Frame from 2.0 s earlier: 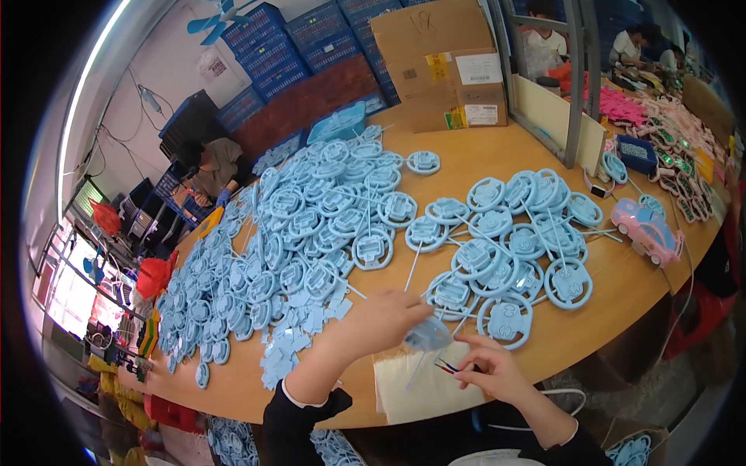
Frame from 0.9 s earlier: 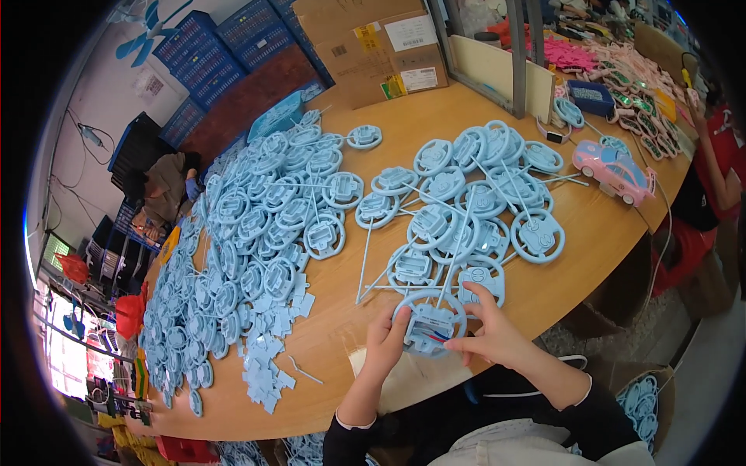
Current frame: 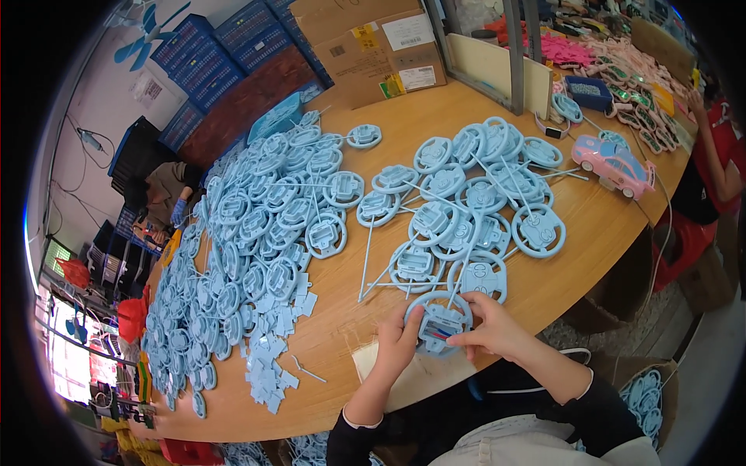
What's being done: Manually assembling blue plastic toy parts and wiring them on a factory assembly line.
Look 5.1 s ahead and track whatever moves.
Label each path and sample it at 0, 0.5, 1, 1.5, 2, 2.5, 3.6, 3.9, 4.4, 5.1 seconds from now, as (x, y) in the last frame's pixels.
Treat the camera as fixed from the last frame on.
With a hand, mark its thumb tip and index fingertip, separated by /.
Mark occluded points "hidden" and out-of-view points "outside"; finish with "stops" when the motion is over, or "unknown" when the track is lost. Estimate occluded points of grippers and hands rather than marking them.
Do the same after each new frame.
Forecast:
light blue steering-wheel toy remote: (438, 324) (432, 327) (432, 312) (433, 313) (423, 314) (431, 315) (429, 312) stops
red and blue test leads on white cable: (443, 334) (438, 338) (440, 323) (437, 325) (424, 329) (432, 328) (429, 324) stops
left hand: (420, 308)/(423, 309) (414, 310)/(418, 308) (417, 308)/(417, 296) (407, 307)/(416, 297) (411, 314)/(407, 301) (419, 312)/(418, 301) stops
right hand: (451, 343)/(455, 304) (442, 346)/(442, 338) (446, 327)/(445, 322) (442, 336)/(442, 324) (430, 338)/(433, 321) (435, 338)/(438, 320) (431, 334)/(434, 320) (433, 333)/(437, 319) (434, 334)/(435, 316) (430, 333)/(433, 314)

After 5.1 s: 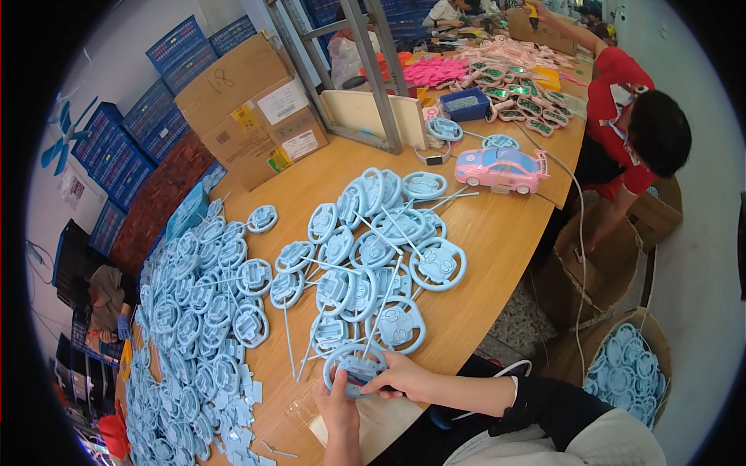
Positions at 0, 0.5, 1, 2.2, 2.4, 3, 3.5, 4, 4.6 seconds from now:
light blue steering-wheel toy remote: (356, 369) (346, 369) (148, 319) hidden hidden hidden hidden hidden hidden
light blue steering-wheel toy remote: (395, 325) (395, 325) (395, 325) (383, 382) (381, 406) (374, 406) (382, 408) (379, 401) (370, 396)
red and blue test leads on white cable: (360, 381) (351, 382) (394, 384) (397, 372) (396, 382) (392, 415) (392, 413) (387, 406) (381, 411)
left hand: (342, 371)/(342, 361) (332, 370)/(333, 360) (139, 334)/(144, 326) (387, 413)/(372, 403) (363, 415)/(374, 401) (351, 405)/(355, 393) (364, 403)/(366, 391) (362, 395)/(365, 391) (336, 388)/(351, 383)
right hand: (365, 389)/(364, 370) (358, 389)/(357, 369) (404, 395)/(405, 389) (406, 384)/(408, 379) (410, 423)/(408, 415) (405, 418)/(403, 380) (400, 415)/(397, 364) (393, 413)/(389, 381) (388, 409)/(400, 390)

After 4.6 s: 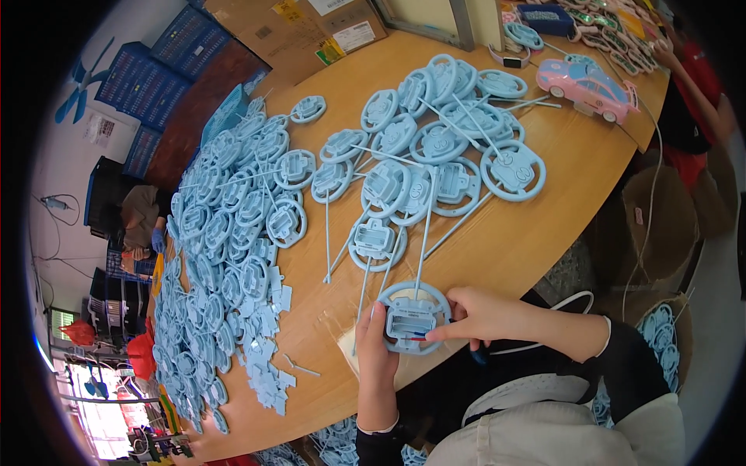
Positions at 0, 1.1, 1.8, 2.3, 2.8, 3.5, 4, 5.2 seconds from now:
light blue steering-wheel toy remote: (413, 318) (418, 317) (424, 325) (423, 320) (420, 317) (424, 302) (411, 300) hidden
light blue steering-wheel toy remote: (377, 240) (377, 240) (377, 240) (377, 240) (377, 240) (377, 240) (377, 240) (384, 304)
red and blue test leads on white cable: (422, 338) (428, 330) (433, 344) (431, 337) (423, 334) (425, 317) (414, 317) (443, 308)
left hand: (374, 303)/(393, 299) (388, 308)/(400, 315) (398, 318)/(405, 324) (394, 310)/(405, 318) (392, 307)/(397, 312) (399, 313)/(397, 295) (383, 311)/(382, 293) (408, 338)/(386, 313)
right hand: (432, 338)/(447, 315) (438, 336)/(449, 299) (442, 353)/(438, 322) (439, 345)/(440, 320) (432, 341)/(431, 324) (431, 324)/(428, 307) (427, 327)/(424, 309) (456, 309)/(455, 301)

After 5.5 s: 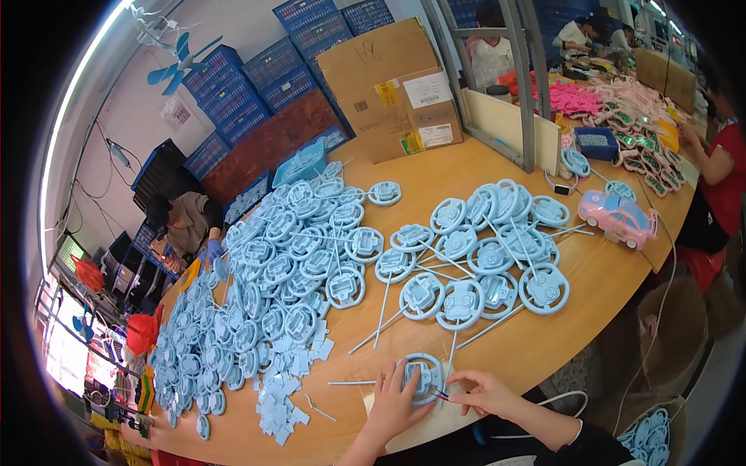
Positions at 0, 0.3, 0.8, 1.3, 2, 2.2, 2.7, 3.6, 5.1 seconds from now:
light blue steering-wheel toy remote: (418, 379) (410, 401) (388, 408) (398, 406) (417, 405) (417, 403) (428, 396) (435, 385) (437, 380)
red and blue test leads on white cable: (443, 396) (445, 391) (419, 410) (415, 418) (424, 417) (424, 415) (424, 407) (438, 400) (436, 393)
left hand: (432, 408)/(418, 374) (401, 423)/(387, 401) (379, 410)/(370, 402) (370, 405)/(378, 394) (389, 400)/(398, 394) (392, 398)/(398, 390) (398, 389)/(401, 390) (409, 385)/(421, 378) (414, 382)/(425, 373)
right hand: (452, 399)/(447, 384) (452, 395)/(450, 381) (427, 415)/(429, 402) (426, 422)/(432, 394) (431, 418)/(440, 383) (432, 420)/(438, 383) (429, 414)/(431, 400) (442, 403)/(443, 397) (442, 397)/(443, 391)

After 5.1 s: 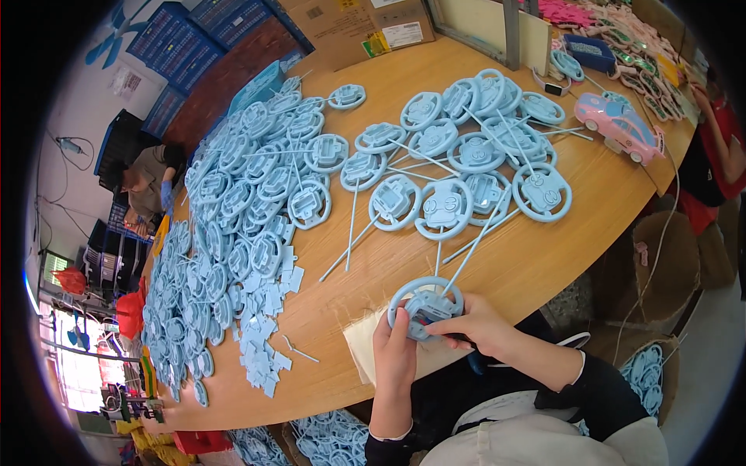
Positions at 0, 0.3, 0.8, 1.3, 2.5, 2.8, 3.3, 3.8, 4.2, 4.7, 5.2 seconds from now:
light blue steering-wheel toy remote: (425, 309) (425, 310) (425, 310) (424, 310) (425, 314) (422, 314) (423, 314) (377, 306) (188, 184) hidden hidden
light blue steering-wheel toy remote: (395, 202) (395, 202) (395, 202) (395, 202) (395, 202) (395, 202) (395, 202) (395, 202) (395, 202) (389, 214) (381, 329)
red and blue test leads on white cable: (425, 323) (426, 322) (427, 323) (425, 323) (425, 328) (424, 328) (424, 328) (430, 329) (451, 304) (496, 280) (404, 334)
left hand: (398, 312)/(410, 299) (405, 312)/(407, 300) (410, 310)/(410, 301) (407, 308)/(408, 302) (406, 314)/(407, 303) (401, 318)/(400, 303) (401, 317)/(401, 302) (351, 305)/(354, 295) (193, 196)/(199, 192) (401, 239)/(407, 220) (371, 347)/(369, 349)
right hand: (434, 328)/(434, 319) (432, 330)/(432, 318) (433, 330)/(433, 318) (432, 331)/(429, 318) (431, 335)/(432, 321) (431, 336)/(432, 320) (429, 336)/(431, 320) (438, 339)/(437, 319) (464, 319)/(461, 315) (502, 296)/(500, 289) (421, 343)/(421, 310)

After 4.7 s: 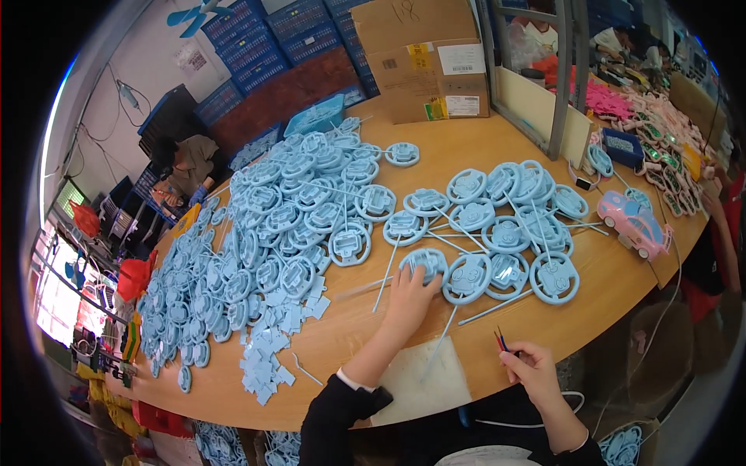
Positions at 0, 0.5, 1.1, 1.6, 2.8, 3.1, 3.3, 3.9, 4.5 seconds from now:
light blue steering-wheel toy remote: (423, 269) (394, 365) (408, 380) (414, 380) (448, 384) (454, 380) (455, 381) (448, 377) (446, 375)
red and blue test leads on white cable: (502, 343) (412, 374) (419, 394) (424, 394) (452, 401) (457, 397) (455, 397) (448, 390) (443, 389)
left hand: (427, 293)/(436, 278) (377, 380)/(377, 381) (374, 375)/(392, 366) (383, 374)/(398, 366) (442, 392)/(427, 366) (452, 390)/(437, 363) (453, 389)/(441, 364) (443, 384)/(437, 361) (427, 377)/(431, 360)
right hand: (504, 357)/(503, 351) (427, 384)/(431, 357) (428, 405)/(437, 371) (433, 403)/(445, 372) (456, 410)/(456, 384) (460, 404)/(457, 389) (460, 404)/(459, 392) (454, 397)/(453, 384) (450, 396)/(451, 382)

